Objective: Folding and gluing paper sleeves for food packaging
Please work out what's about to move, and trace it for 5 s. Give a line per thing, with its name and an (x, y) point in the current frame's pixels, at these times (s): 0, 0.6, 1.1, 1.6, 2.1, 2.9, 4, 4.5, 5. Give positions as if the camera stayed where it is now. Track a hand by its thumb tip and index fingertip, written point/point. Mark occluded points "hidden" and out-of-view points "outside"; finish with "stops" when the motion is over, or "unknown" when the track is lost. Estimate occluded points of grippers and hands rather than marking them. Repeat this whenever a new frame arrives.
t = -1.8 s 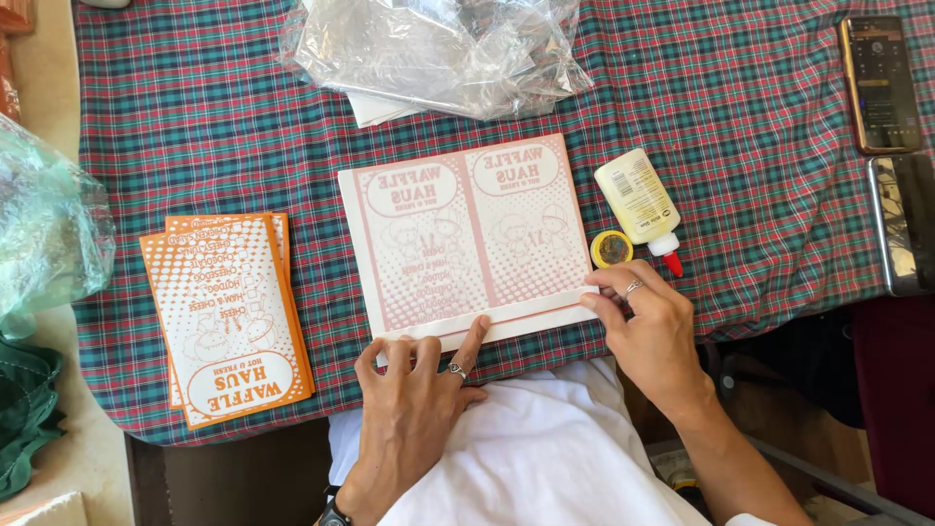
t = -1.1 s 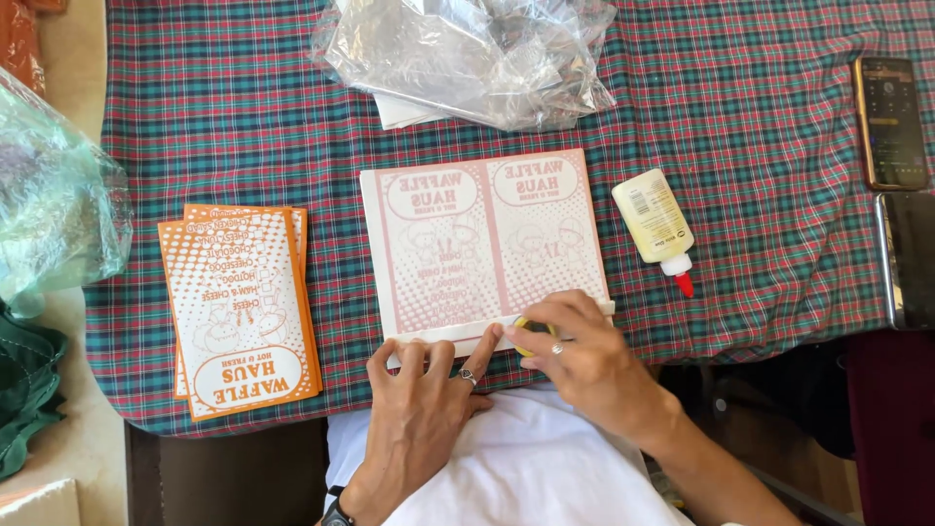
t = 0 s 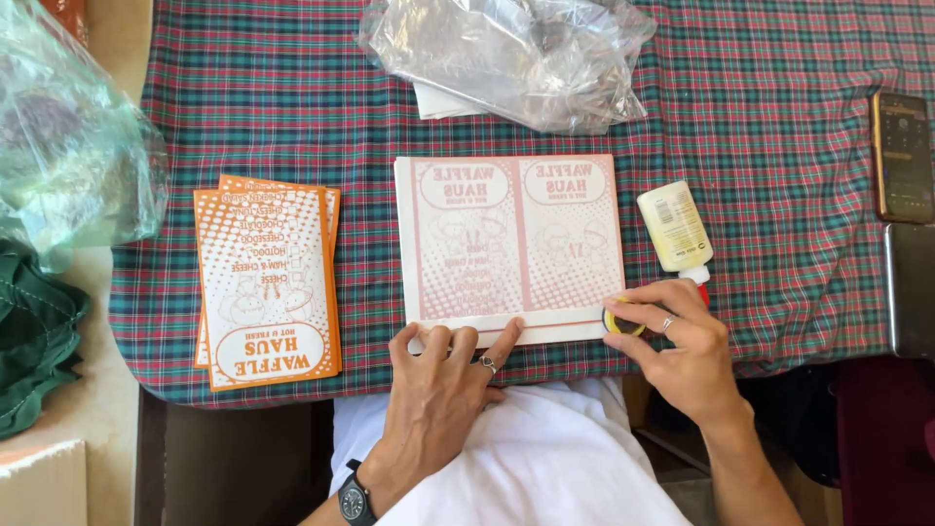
small round yellow cap: (622, 319) (493, 328) (498, 325) (526, 337) (452, 329) (421, 321) (359, 304) stops
orange-printed Waffle Haus paper sleeve sheet: (511, 243) (513, 243) (515, 242) (514, 243) (511, 249) (510, 246) (505, 251) (502, 227) (510, 219)
left hand: (502, 397)/(518, 318) (497, 383)/(461, 315) (495, 382)/(473, 321) (497, 387)/(462, 312) (481, 367)/(470, 328) (408, 354)/(433, 335) (441, 341)/(421, 356) (485, 322)/(484, 324) (523, 332)/(520, 349)
right hand: (605, 335)/(610, 307) (475, 355)/(464, 316) (478, 337)/(489, 315) (505, 371)/(515, 329) (507, 344)/(504, 324) (506, 340)/(503, 328) (504, 318)/(487, 337) (573, 292)/(561, 295) (599, 310)/(595, 311)

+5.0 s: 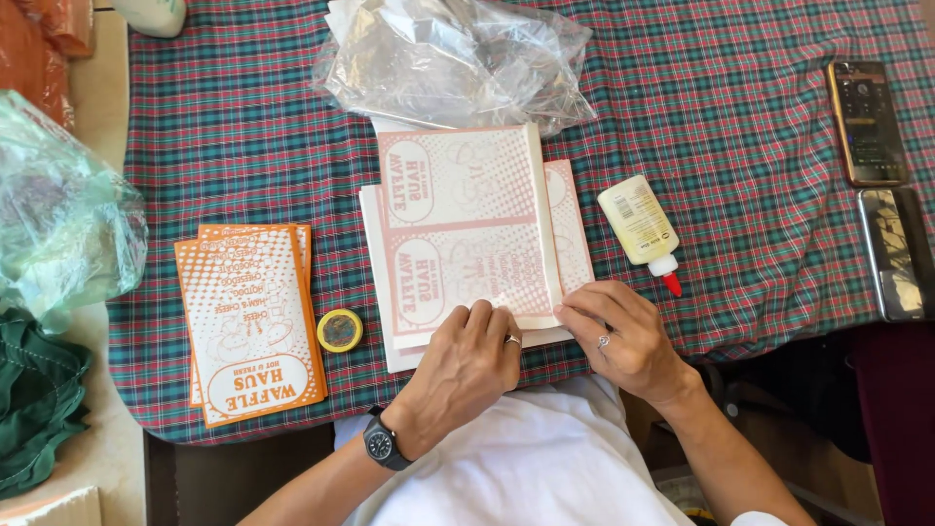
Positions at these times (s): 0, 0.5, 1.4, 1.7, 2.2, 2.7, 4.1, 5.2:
left hand: (494, 340)/(493, 356) (540, 321)/(537, 321) (538, 303)/(532, 299) (537, 305)/(533, 292) (533, 303)/(530, 285) (540, 303)/(524, 287) (424, 330)/(407, 340) (430, 368)/(439, 338)
right hand: (561, 310)/(557, 312) (561, 312)/(563, 316) (564, 302)/(573, 313) (563, 304)/(574, 315) (565, 301)/(575, 312) (572, 303)/(589, 301) (524, 357)/(519, 324) (523, 354)/(503, 325)

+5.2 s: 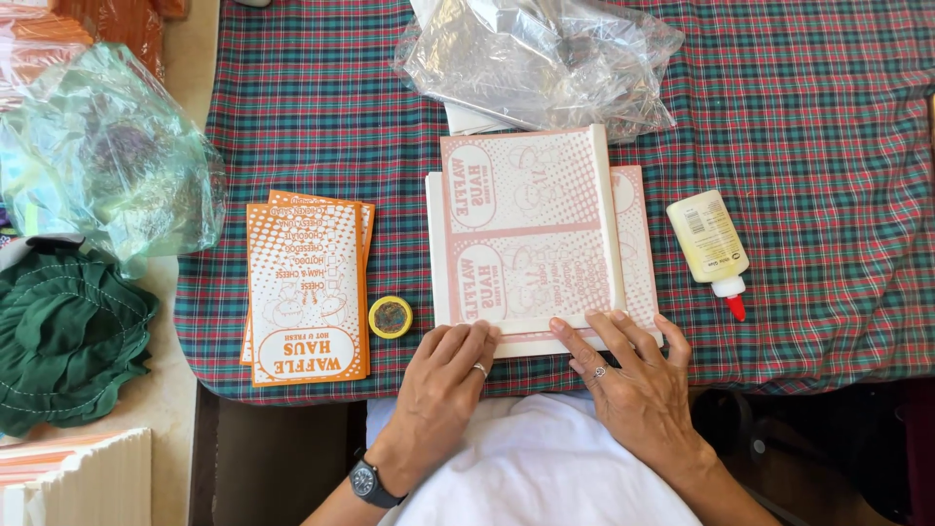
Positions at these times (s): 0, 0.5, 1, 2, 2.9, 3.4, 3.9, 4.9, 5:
small round yellow cap: (390, 317) (457, 325) (534, 334) (568, 332) (407, 315) (560, 332) (630, 331) (622, 153) (637, 167)
orange-printed Waffle Haus paper sleeve sheet: (532, 231) (531, 234) (528, 232) (524, 232) (527, 229) (529, 231) (534, 231) (498, 250) (483, 263)
left hand: (482, 357)/(494, 329) (417, 331)/(406, 294) (547, 345)/(534, 323) (578, 345)/(570, 315) (421, 327)/(406, 299) (539, 365)/(519, 323) (530, 357)/(520, 324) (559, 376)/(567, 359) (548, 389)/(563, 364)
right hand: (574, 357)/(558, 325) (573, 358)/(557, 330) (574, 359)/(557, 329) (579, 361)/(603, 312) (575, 362)/(593, 317) (535, 354)/(551, 329) (608, 345)/(622, 328) (592, 158)/(621, 156) (605, 171)/(638, 172)

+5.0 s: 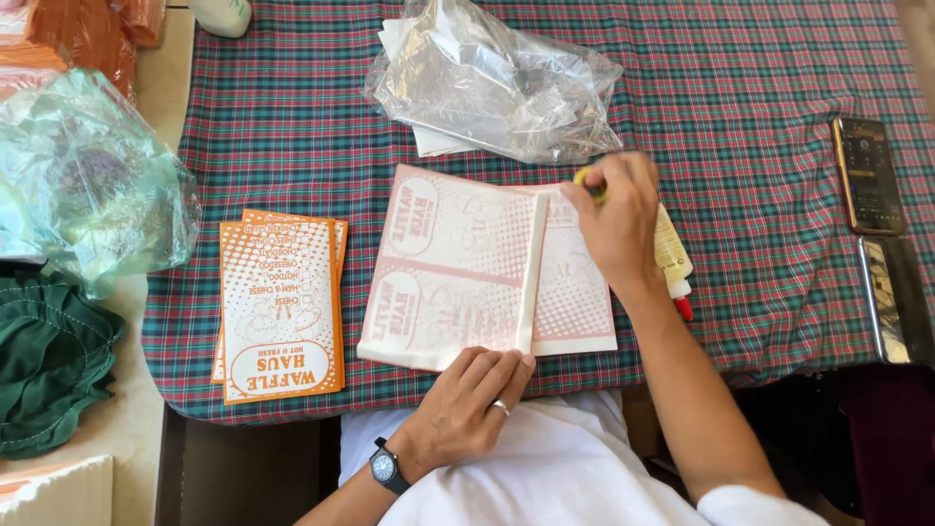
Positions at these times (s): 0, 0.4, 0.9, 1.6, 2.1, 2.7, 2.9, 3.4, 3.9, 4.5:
small round yellow cap: (590, 183) (589, 201) stops
orange-printed Waffle Haus paper sleeve sheet: (454, 270) (463, 295) (464, 341) (480, 336) (498, 332) (493, 334) (495, 333) (543, 226) (513, 256) (510, 255)
left hand: (518, 385)/(531, 360) (514, 392)/(540, 379) (521, 318)/(538, 279) (491, 292)/(496, 283) (515, 290)/(519, 265) (509, 299)/(507, 276) (509, 297)/(509, 280) (498, 302)/(513, 290) (473, 336)/(472, 334) (479, 320)/(481, 317)
right hand: (563, 187)/(592, 187) (543, 265)/(540, 261) (533, 339)/(525, 313) (544, 378)/(539, 368) (580, 352)/(584, 347) (574, 351)/(574, 346) (576, 356)/(576, 341) (595, 305)/(600, 301) (554, 329)/(544, 332) (549, 334)/(536, 336)

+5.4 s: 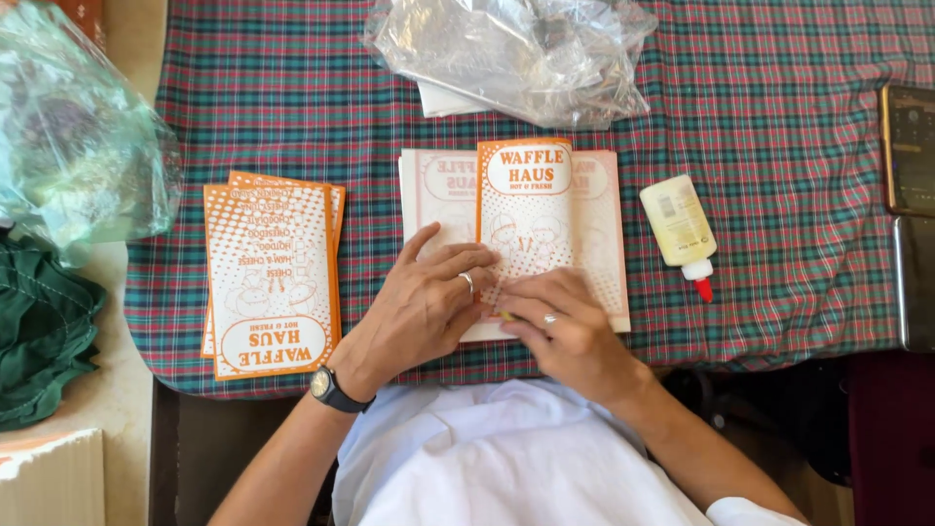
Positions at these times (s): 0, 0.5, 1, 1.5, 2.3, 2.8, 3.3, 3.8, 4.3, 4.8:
small round yellow cap: (514, 314) (577, 314) (585, 305) (607, 309) (588, 192) (543, 310) (558, 315) (674, 300) stops
orange-printed Waffle Haus paper sleeve sheet: (526, 231) (544, 235) (547, 234) (546, 234) (548, 235) (548, 236) (554, 237) (501, 263) (330, 299) (279, 262)
left hand: (490, 310)/(485, 293) (511, 312)/(518, 292) (521, 308)/(521, 291) (520, 308)/(523, 292) (508, 314)/(556, 307) (519, 307)/(521, 257) (520, 309)/(531, 272) (506, 379)/(511, 325) (230, 253)/(232, 274) (278, 205)/(237, 235)
right hand: (498, 319)/(498, 308) (561, 328)/(565, 309) (563, 315)/(576, 298) (589, 320)/(600, 304) (553, 193)/(577, 181) (525, 318)/(531, 310) (532, 324)/(541, 312) (658, 298)/(670, 282) (652, 297)/(670, 283) (643, 291)/(686, 261)

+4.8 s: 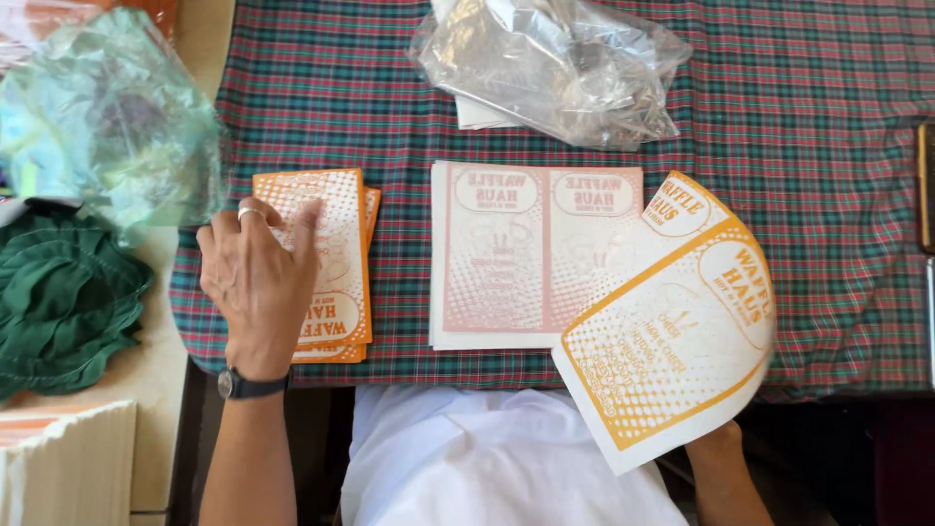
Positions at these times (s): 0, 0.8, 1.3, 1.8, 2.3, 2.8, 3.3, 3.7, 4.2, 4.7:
orange-printed Waffle Haus paper sleeve sheet: (665, 321) (578, 245) (560, 240) (542, 255) stops
left hand: (315, 204)/(274, 229) (414, 246)/(331, 208) (493, 301)/(501, 262) (475, 312)/(477, 284) (462, 358)/(454, 299) (466, 348)/(450, 313) (469, 352)/(441, 287) (467, 351)/(441, 284) (470, 348)/(449, 290) (473, 348)/(451, 313)
right hand: (660, 311)/(705, 284) (552, 319)/(570, 305) (555, 328)/(527, 288) (572, 350)/(558, 302) (604, 358)/(621, 310) (611, 350)/(624, 328) (486, 224)/(499, 159) (530, 224)/(539, 158) (627, 366)/(644, 315) (637, 356)/(648, 333)

